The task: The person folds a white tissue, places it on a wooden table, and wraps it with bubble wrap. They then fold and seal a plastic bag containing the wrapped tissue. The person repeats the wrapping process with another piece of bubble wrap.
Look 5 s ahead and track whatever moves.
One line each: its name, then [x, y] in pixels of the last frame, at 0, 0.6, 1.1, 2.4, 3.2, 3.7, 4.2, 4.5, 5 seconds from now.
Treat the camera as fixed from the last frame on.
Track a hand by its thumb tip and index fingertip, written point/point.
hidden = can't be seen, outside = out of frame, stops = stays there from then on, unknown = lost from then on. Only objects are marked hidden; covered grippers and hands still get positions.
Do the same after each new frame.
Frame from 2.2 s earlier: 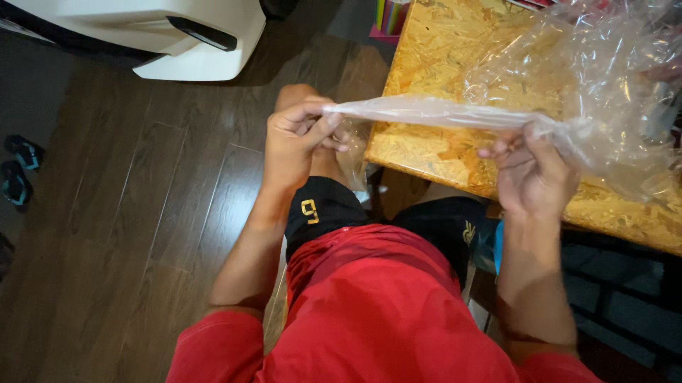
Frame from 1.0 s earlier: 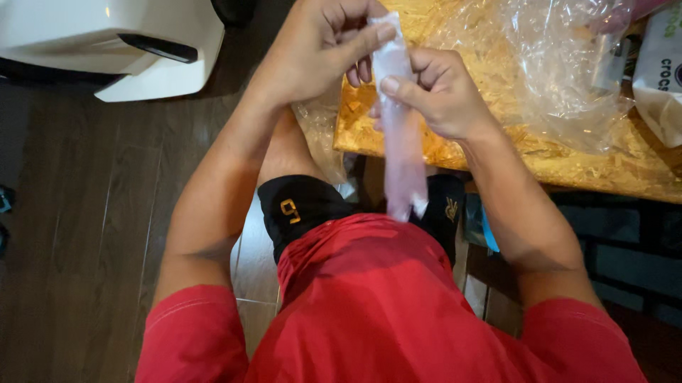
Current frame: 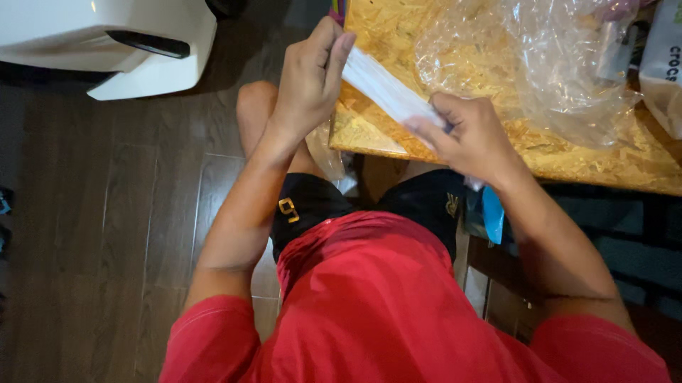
translucent white plastic bag: [403, 104] [397, 101] [402, 117] [400, 110] [414, 117] [418, 123] [418, 121] [424, 124] [432, 127]
left hand: [349, 34]/[341, 49] [337, 50]/[331, 65] [340, 60]/[336, 73] [352, 79]/[336, 62] [376, 98]/[362, 82] [385, 96]/[370, 95] [389, 94]/[383, 95] [388, 101]/[383, 96] [392, 100]/[390, 93]
right hand: [412, 122]/[438, 129] [418, 112]/[435, 91] [344, 87]/[357, 78] [366, 69]/[364, 57] [382, 72]/[377, 58] [378, 77]/[384, 74] [391, 85]/[385, 60] [392, 89]/[395, 79] [420, 94]/[410, 88]

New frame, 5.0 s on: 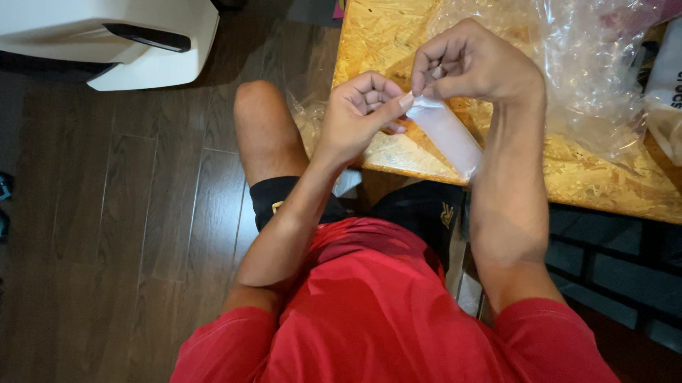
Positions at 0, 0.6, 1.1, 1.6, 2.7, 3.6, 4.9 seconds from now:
translucent white plastic bag: [441, 130] [445, 135] [450, 135] [453, 134] [458, 142] [400, 143] [387, 136]
left hand: [402, 101]/[400, 94] [401, 102]/[402, 96] [404, 105]/[401, 88] [419, 111]/[411, 102] [441, 122]/[424, 117] [391, 118]/[383, 76] [377, 102]/[377, 86]
right hand: [430, 96]/[421, 90] [418, 105]/[419, 94] [429, 111]/[428, 92] [442, 104]/[433, 90] [440, 104]/[442, 89] [397, 112]/[395, 94] [391, 99]/[395, 85]

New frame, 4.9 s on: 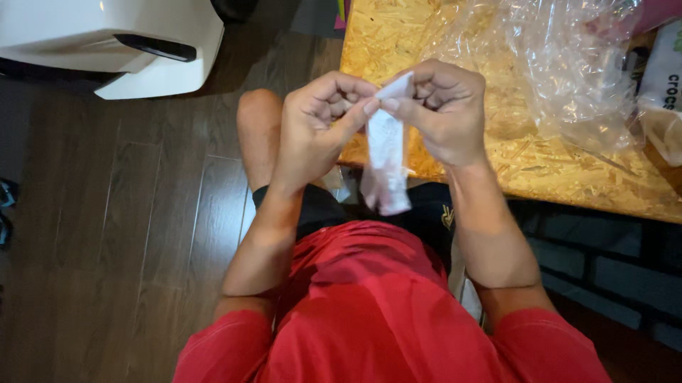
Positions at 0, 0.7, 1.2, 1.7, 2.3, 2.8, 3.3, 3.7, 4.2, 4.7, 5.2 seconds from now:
translucent white plastic bag: [386, 141] [406, 137] [397, 120] [391, 112] [393, 114] [394, 114] [377, 105] [377, 105] [380, 108] [376, 111] [405, 121]
left hand: [375, 108]/[375, 93] [378, 113]/[380, 99] [362, 102]/[374, 91] [371, 111]/[374, 91] [389, 125]/[374, 119] [378, 116]/[367, 113] [371, 113]/[361, 113] [372, 115]/[361, 100] [369, 101]/[376, 113] [372, 103]/[380, 117] [409, 136]/[406, 124]
right hand: [389, 105]/[393, 92] [387, 107]/[393, 103] [396, 105]/[394, 92] [390, 109]/[384, 96] [389, 119]/[393, 112] [402, 108]/[400, 105] [380, 107]/[385, 99] [386, 107]/[390, 98] [381, 117]/[385, 104] [388, 123]/[383, 110] [395, 136]/[405, 134]

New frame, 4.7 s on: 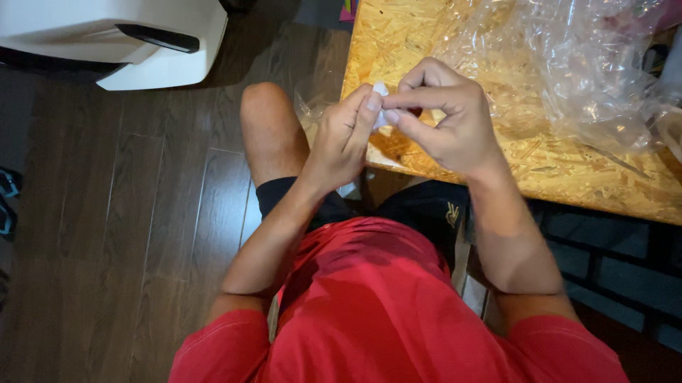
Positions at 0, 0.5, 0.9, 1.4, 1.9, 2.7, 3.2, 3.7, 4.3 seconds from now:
translucent white plastic bag: [382, 106] [411, 117] [417, 121] [418, 115] [436, 113] [435, 107] hidden hidden outside
clear crinkled plastic bag: [552, 64] [552, 64] [552, 64] [552, 64] [552, 64] [552, 64] [553, 43] [438, 52] [383, 47]
left hand: [378, 99]/[386, 113] [416, 132]/[413, 120] [427, 130]/[424, 114] [410, 103]/[417, 94] [422, 109]/[426, 97] [421, 117]/[426, 101] [449, 97]/[432, 40] outside outside
right hand: [394, 119]/[388, 105] [400, 133]/[411, 131] [420, 130]/[422, 130] [412, 128]/[426, 108] [443, 119]/[459, 104] [437, 119]/[448, 107] outside outside [456, 23]/[463, 6]

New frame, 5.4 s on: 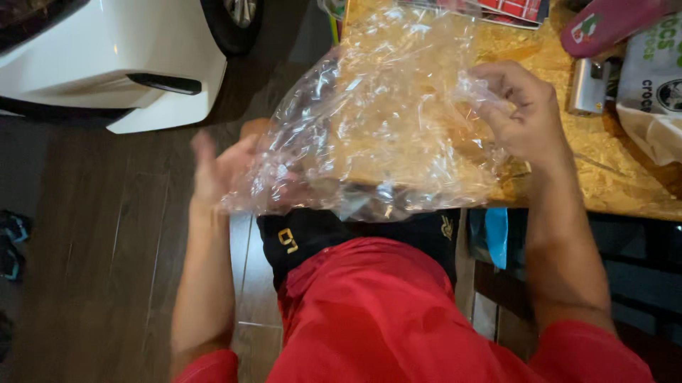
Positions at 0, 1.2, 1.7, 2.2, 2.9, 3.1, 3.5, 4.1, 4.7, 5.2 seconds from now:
clear crinkled plastic bag: [373, 128] [316, 143] [308, 171] [311, 160] [318, 162] [319, 160] [322, 159] [322, 154] [325, 155] [323, 160]
left hand: [219, 139]/[274, 147] [143, 106]/[117, 78] [389, 180]/[365, 131] [405, 160]/[376, 106] [407, 163]/[370, 99] [408, 168]/[383, 105] [406, 168]/[384, 106] [404, 175]/[416, 146] [421, 190]/[421, 143] [429, 186]/[413, 126]
right hand: [475, 108]/[475, 81] [470, 126]/[460, 120] [430, 161]/[436, 161] [418, 152]/[432, 138] [427, 131]/[419, 117] [412, 143]/[417, 129] [423, 118]/[434, 113] [424, 106]/[425, 100] [432, 127]/[428, 117] [431, 114]/[434, 106]

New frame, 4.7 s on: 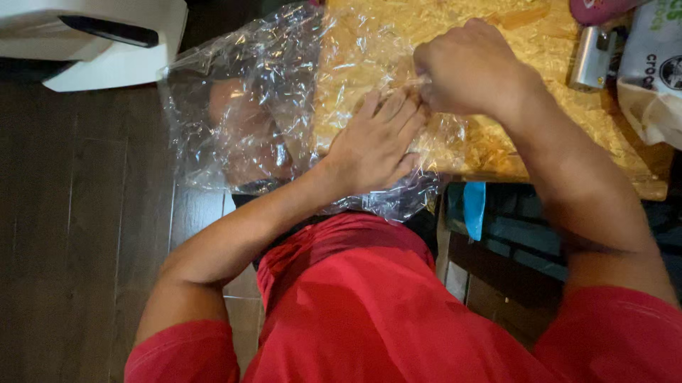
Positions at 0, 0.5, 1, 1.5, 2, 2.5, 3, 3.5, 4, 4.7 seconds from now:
clear crinkled plastic bag: [309, 112] [307, 118] [307, 117] [302, 118] [302, 116] [310, 121] [308, 117] [317, 126] [334, 115] [351, 110]
left hand: [416, 157]/[421, 103] [424, 153]/[413, 83] [428, 153]/[418, 87] [430, 159]/[417, 87] [428, 159]/[425, 92] [424, 165]/[411, 79] [429, 168]/[415, 86] [419, 154]/[417, 112] [450, 94]/[449, 53] [457, 123]/[462, 69]
right hand: [432, 86]/[428, 75] [435, 70]/[440, 60] [443, 57]/[443, 54] [417, 70]/[418, 58] [416, 53]/[428, 52] [423, 51]/[419, 49] [420, 57]/[417, 51] [406, 73]/[422, 82] [454, 80]/[456, 73] [488, 72]/[485, 68]

